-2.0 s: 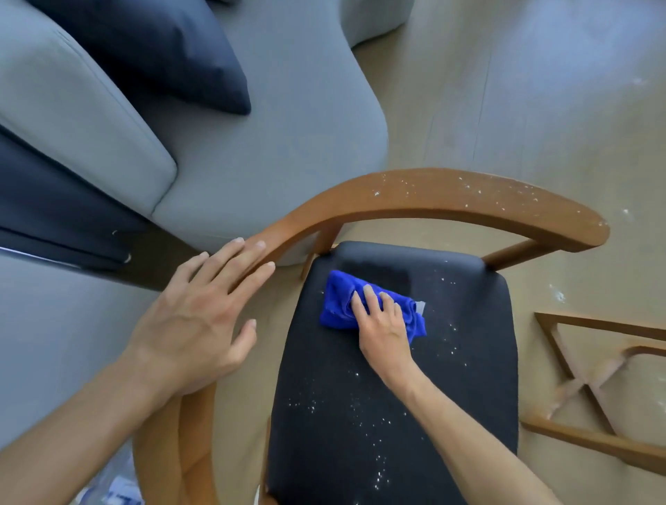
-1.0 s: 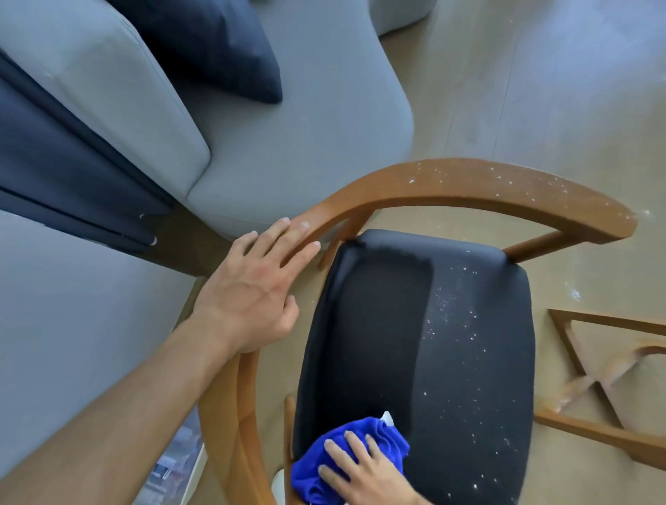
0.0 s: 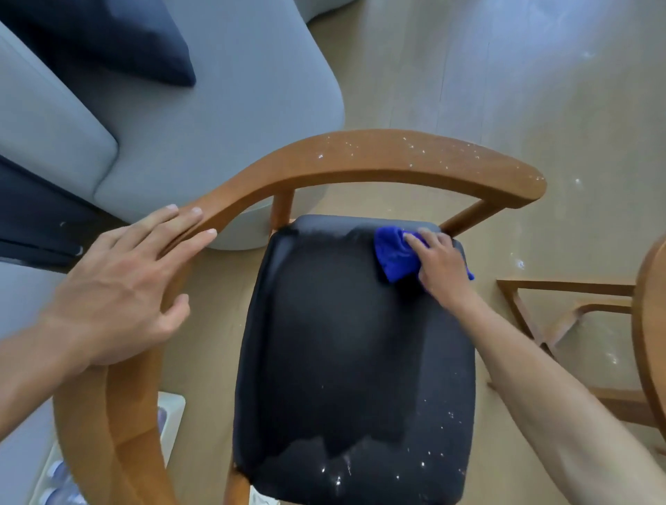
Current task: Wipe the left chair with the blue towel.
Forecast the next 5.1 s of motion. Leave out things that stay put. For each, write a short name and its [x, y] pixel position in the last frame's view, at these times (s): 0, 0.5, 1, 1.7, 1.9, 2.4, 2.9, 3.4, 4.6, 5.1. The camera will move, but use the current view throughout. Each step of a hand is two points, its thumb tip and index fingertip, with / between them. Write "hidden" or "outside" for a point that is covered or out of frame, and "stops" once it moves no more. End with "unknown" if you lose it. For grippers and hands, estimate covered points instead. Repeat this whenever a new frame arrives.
blue towel: [414, 256] [435, 473] [439, 370] [351, 431] outside [301, 465] [487, 473] [357, 483] [304, 236] [380, 222]
right hand: [432, 267]/[411, 241] [447, 467]/[419, 460] [474, 397]/[452, 364] [368, 460]/[335, 435] outside [318, 482]/[297, 481] outside/[491, 490] [389, 493]/[359, 478] [318, 260]/[310, 243] [376, 235]/[381, 217]

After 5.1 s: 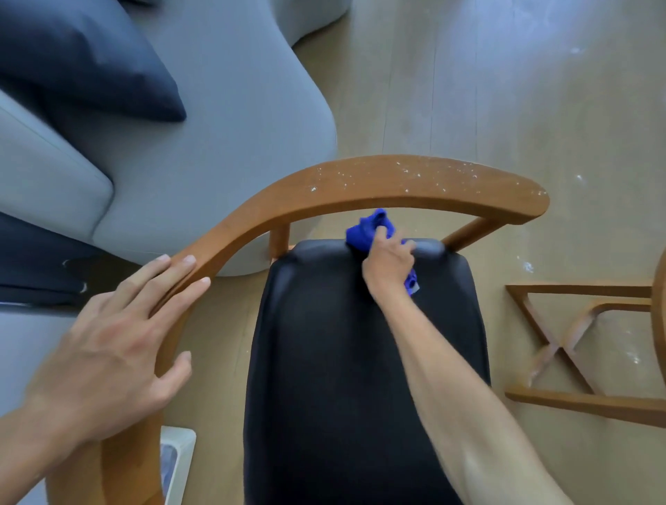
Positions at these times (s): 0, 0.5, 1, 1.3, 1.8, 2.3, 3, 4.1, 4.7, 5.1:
blue towel: [379, 244] [416, 277] [454, 312] [382, 456] [285, 428] [349, 281] outside outside outside outside

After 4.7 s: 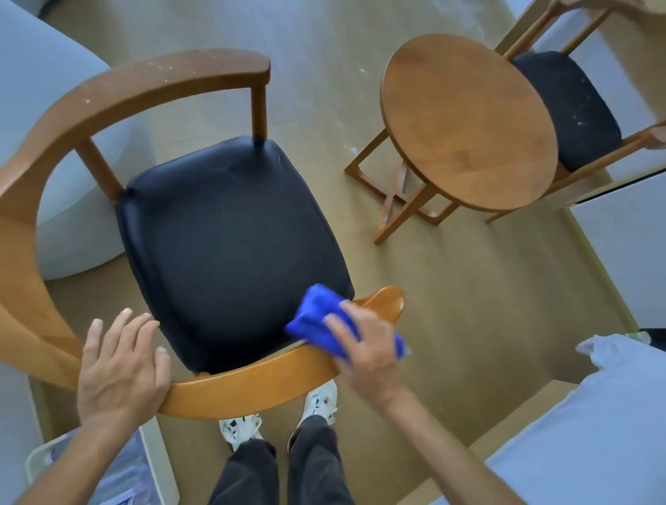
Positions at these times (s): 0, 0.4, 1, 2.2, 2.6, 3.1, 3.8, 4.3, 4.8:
blue towel: [335, 324] [257, 376] [367, 310] [366, 135] hidden hidden hidden hidden hidden
left hand: [158, 346]/[144, 329] [157, 349]/[143, 333] [157, 350]/[144, 332] outside unknown
right hand: [340, 342]/[334, 314] [243, 399]/[232, 374] [356, 327]/[360, 297] [395, 118]/[440, 32] unknown

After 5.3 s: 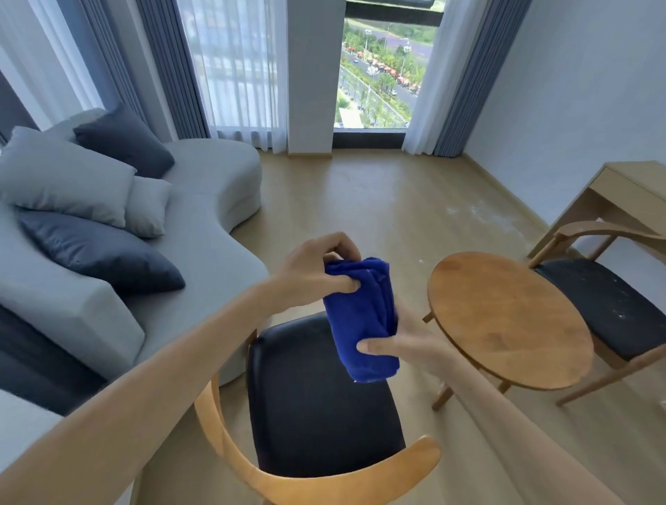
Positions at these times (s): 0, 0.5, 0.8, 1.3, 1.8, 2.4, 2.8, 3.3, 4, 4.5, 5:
blue towel: [362, 319] [349, 364] [327, 351] [325, 371] [327, 374] [332, 424] [280, 439] [406, 396] [416, 397] [329, 413] [310, 360]
left hand: [355, 283]/[358, 265] [252, 325]/[253, 311] [234, 339]/[229, 318] stops
right hand: [356, 340]/[357, 289] [351, 365]/[345, 351] [342, 360]/[331, 349] [324, 389]/[330, 379] [338, 385]/[317, 369] [346, 435]/[324, 425] [284, 442]/[280, 447] [421, 404]/[405, 406] [418, 390]/[411, 389] [339, 421]/[324, 413] [318, 366]/[304, 357]

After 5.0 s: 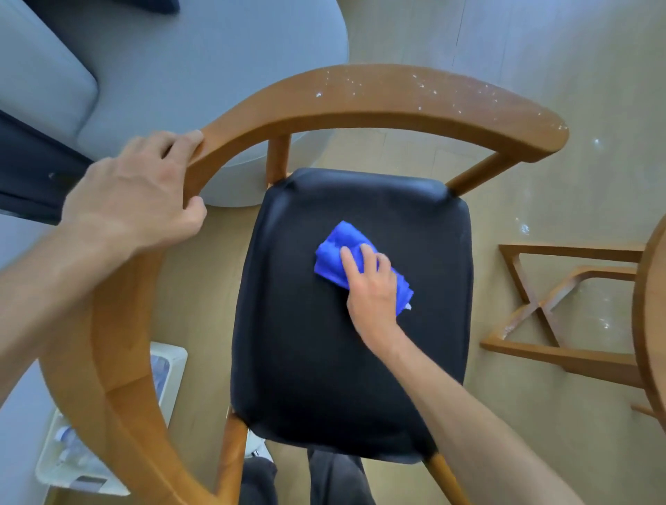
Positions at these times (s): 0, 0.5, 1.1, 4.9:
blue towel: [360, 268] [439, 215] [303, 251] hidden
left hand: [199, 188]/[193, 127] [196, 205]/[194, 141] [190, 207]/[193, 142] unknown
right hand: [368, 285]/[351, 258] [457, 235]/[447, 196] [319, 240]/[305, 243] unknown

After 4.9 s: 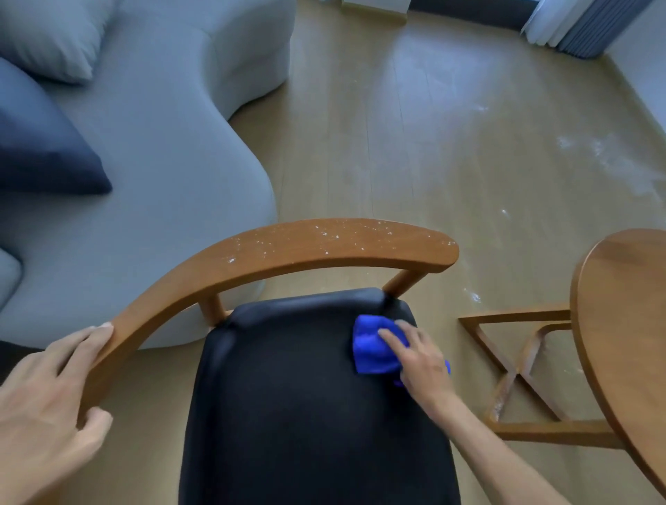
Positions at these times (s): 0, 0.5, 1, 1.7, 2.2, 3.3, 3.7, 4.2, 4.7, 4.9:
blue towel: hidden [190, 485] [234, 437] [327, 475] [67, 292] [427, 244] [265, 243] [213, 262] [423, 238] [462, 281]

